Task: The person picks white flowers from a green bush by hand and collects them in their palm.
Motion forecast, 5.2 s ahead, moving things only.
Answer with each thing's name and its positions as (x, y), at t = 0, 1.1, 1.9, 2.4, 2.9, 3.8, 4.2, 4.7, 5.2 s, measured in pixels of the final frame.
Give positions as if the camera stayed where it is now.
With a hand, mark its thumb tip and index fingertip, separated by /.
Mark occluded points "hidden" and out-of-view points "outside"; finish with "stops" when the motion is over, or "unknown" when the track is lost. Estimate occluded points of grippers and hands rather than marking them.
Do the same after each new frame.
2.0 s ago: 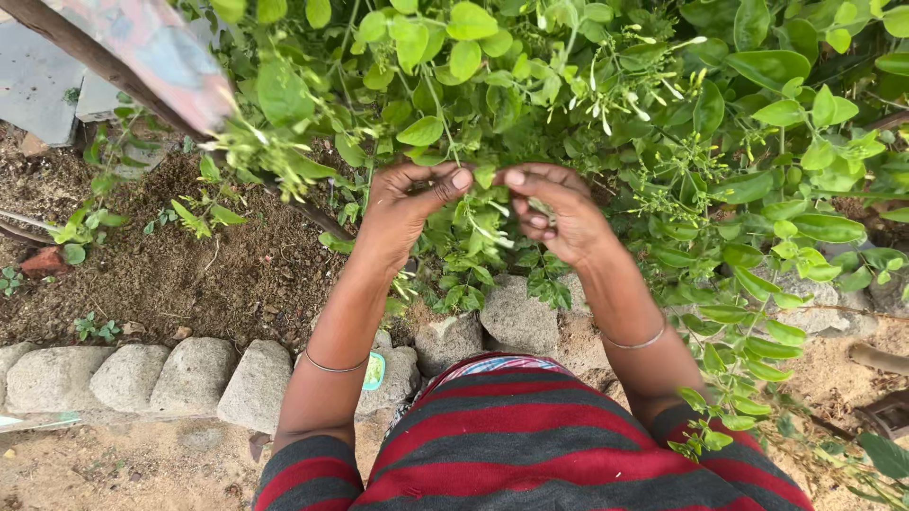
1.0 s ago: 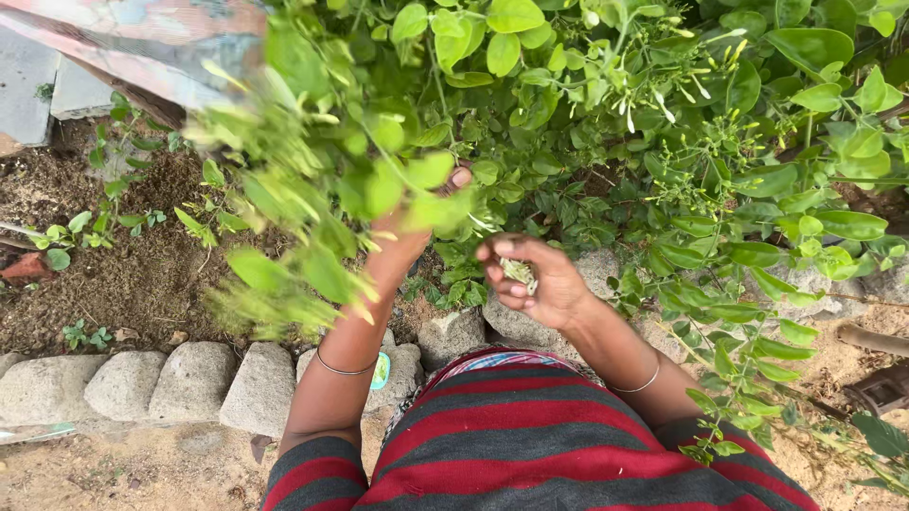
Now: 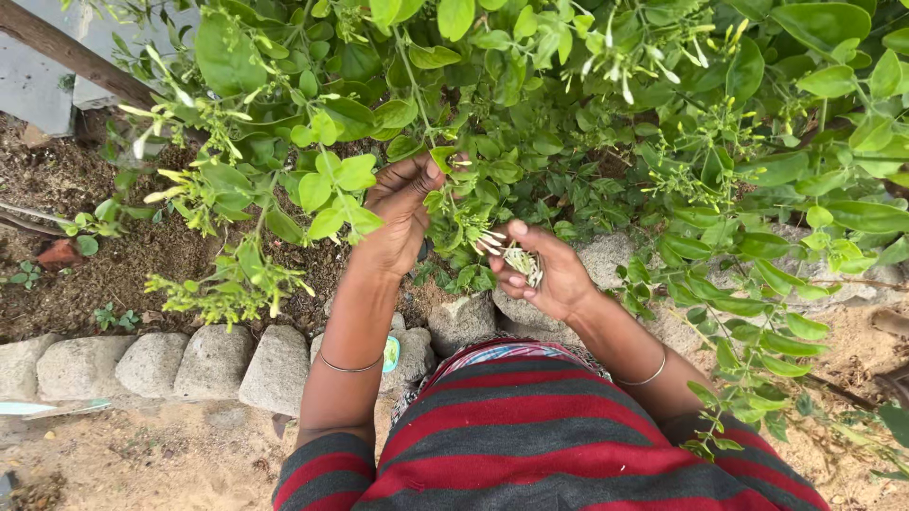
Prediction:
bunch of white flower buds: (523, 264) hidden hidden (536, 286) (509, 201) (468, 78) hidden hidden hidden
thin green sprig with white buds: (447, 185) (445, 199) (440, 188) (450, 177) (466, 160) hidden hidden hidden hidden
leafy branch with bud clusters: (263, 192) (263, 192) (263, 192) (263, 192) (263, 192) (369, 195) (428, 205) (479, 207) (533, 199)
left hand: (435, 170)/(439, 163) (431, 180)/(438, 170) (429, 177)/(432, 164) (435, 172)/(439, 156) (473, 166)/(473, 156) (375, 171)/(387, 152) (417, 164)/(432, 82) (452, 150)/(513, 99) (499, 156)/(544, 130)
right hand: (517, 226)/(492, 241) (481, 248)/(483, 261) (479, 254)/(473, 261) (523, 268)/(526, 290) (488, 152)/(497, 197) (445, 91)/(399, 63) (472, 103)/(422, 74) (495, 121)/(463, 72) (642, 162)/(625, 135)

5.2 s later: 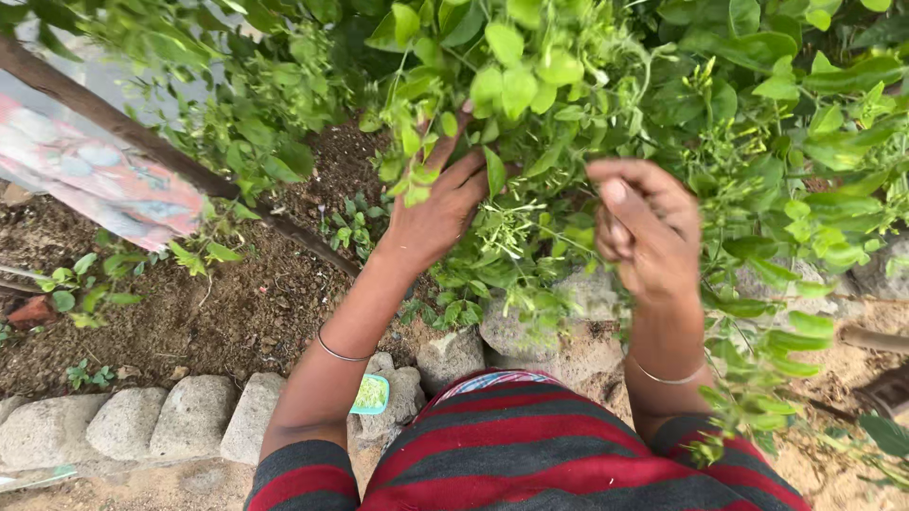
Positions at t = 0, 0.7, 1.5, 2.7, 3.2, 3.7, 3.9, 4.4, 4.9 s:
bunch of white flower buds: hidden (576, 283) hidden hidden (543, 153) (532, 237) (517, 219) (459, 202) (444, 189)
leafy branch with bud clusters: (514, 227) (497, 244) (498, 234) (429, 222) (430, 228) (425, 234) (417, 233) (369, 237) (356, 243)
left hand: (480, 190)/(520, 165) (464, 198)/(487, 183) (462, 198)/(477, 181) (372, 207)/(379, 180) (379, 206)/(390, 178) (393, 208)/(402, 178) (395, 207)/(404, 176) (383, 202)/(385, 173) (371, 235)/(380, 188)
right hand: (609, 190)/(592, 167) (539, 273)/(529, 268) (508, 271)/(498, 277) (559, 92)/(516, 108) (518, 94)/(503, 99) (525, 188)/(514, 208) (498, 171)/(493, 186) (398, 144)/(403, 147) (380, 141)/(383, 145)

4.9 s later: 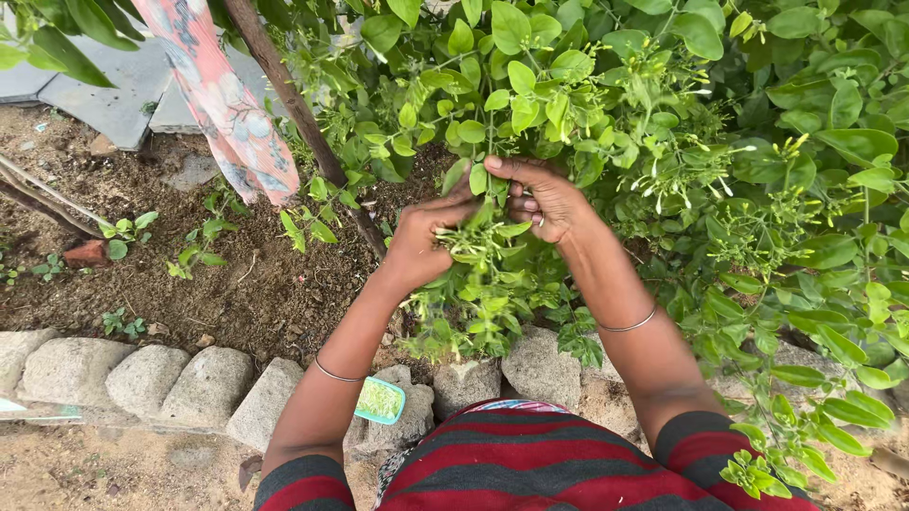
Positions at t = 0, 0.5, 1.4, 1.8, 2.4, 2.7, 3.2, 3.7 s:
bunch of white flower buds: (537, 217) (541, 225) (538, 230) (541, 212) (570, 303) (567, 361) hidden hidden
leafy branch with bud clusters: (483, 241) (483, 245) (479, 252) (447, 226) (379, 166) (379, 166) (379, 166) hidden
left hand: (457, 243)/(479, 203) (384, 174)/(404, 150) (381, 99)/(397, 106) (357, 281)/(369, 279) (490, 331)/(496, 316) (512, 349)/(528, 343) (468, 372)/(495, 356) (402, 382)/(430, 363)
right hand: (494, 161)/(490, 166) (503, 173)/(506, 178) (503, 181)/(506, 182) (501, 142)/(513, 157) (563, 248)/(556, 278) (549, 314)/(553, 341) (470, 411)/(480, 406) (392, 443)/(386, 417)

